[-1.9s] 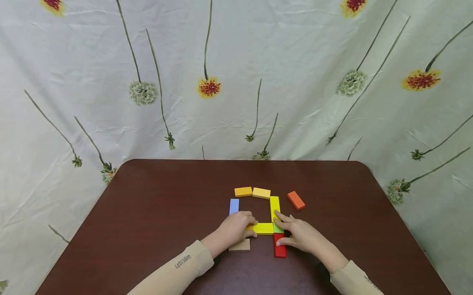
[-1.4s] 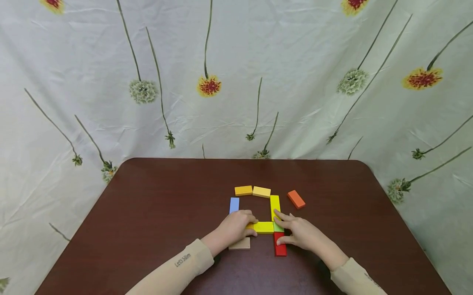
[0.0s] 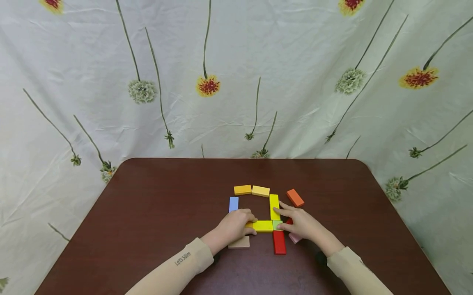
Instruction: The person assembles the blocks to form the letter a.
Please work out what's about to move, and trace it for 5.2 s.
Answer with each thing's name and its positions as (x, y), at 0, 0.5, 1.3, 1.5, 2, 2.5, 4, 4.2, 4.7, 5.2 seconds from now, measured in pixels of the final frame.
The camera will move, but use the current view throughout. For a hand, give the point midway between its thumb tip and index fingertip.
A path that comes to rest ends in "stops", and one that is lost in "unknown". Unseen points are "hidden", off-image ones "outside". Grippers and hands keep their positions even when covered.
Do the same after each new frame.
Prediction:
light blue rectangular block: (234, 204) (234, 204) (234, 204) (234, 204) (234, 204) (234, 204) (234, 206) (234, 206) (226, 211) (220, 230)
left hand: (248, 227) (248, 227) (248, 227) (248, 226) (248, 226) (248, 227) (228, 203) (228, 205) (220, 210) (213, 229)
right hand: (266, 218) (266, 217) (275, 227) (275, 226) (266, 226) stops

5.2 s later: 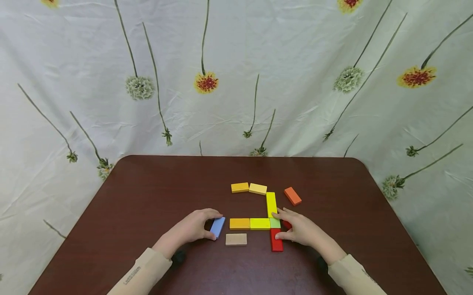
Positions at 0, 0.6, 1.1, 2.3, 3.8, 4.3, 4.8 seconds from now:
light blue rectangular block: (217, 228) (220, 239) stops
tan wooden rectangular block: (236, 239) (236, 239) (236, 239) (236, 239) (232, 263) (229, 263) (227, 263)
left hand: (210, 226) (213, 238) (215, 237) (218, 227) (223, 264) (218, 263) (217, 261)

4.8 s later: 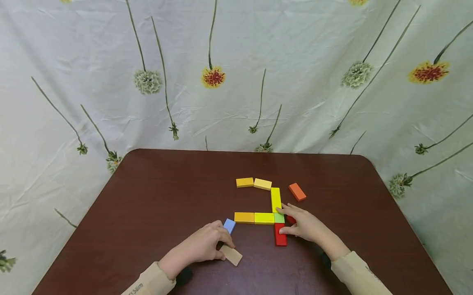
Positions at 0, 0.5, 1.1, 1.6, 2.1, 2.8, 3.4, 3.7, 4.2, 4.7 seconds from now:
orange-red rectangular block: (297, 192) (297, 192) (297, 192) (297, 192) (297, 192) (297, 191) (296, 191) (296, 191) (295, 193) (274, 217)
left hand: (221, 253) (220, 252) (221, 242) (218, 232) stops
right hand: (269, 221) (269, 221) (269, 221) (268, 220) (267, 219) (285, 194) (288, 193) (288, 192) (287, 195) (267, 220)

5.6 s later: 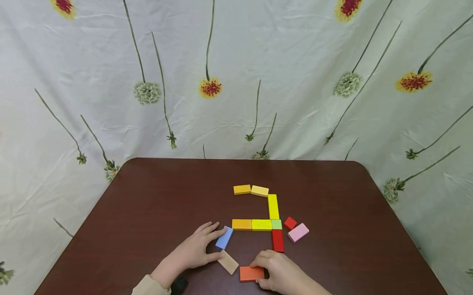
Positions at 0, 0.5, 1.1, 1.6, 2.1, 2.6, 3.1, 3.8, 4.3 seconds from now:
right hand: (244, 275) (240, 278) (240, 278) (241, 277) (240, 277) (260, 236) (278, 221) (278, 222) (273, 224)

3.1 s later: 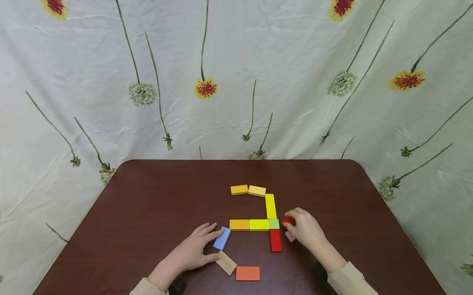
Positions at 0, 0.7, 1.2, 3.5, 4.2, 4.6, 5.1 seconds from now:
small red square block: (287, 221) (288, 222) (282, 224) (269, 259) hidden hidden hidden
right hand: (275, 221) (276, 221) (271, 224) (260, 263) (237, 275) (238, 276) (240, 271)

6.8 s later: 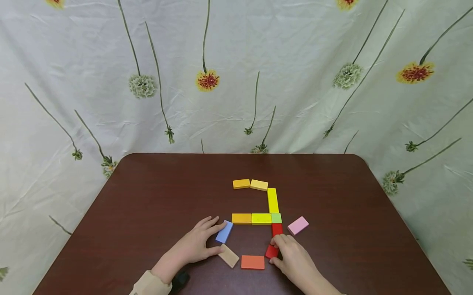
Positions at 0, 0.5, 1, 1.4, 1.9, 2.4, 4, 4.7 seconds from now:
right hand: (261, 254) (259, 254) (258, 252) (266, 241) (271, 225) (265, 223) unknown

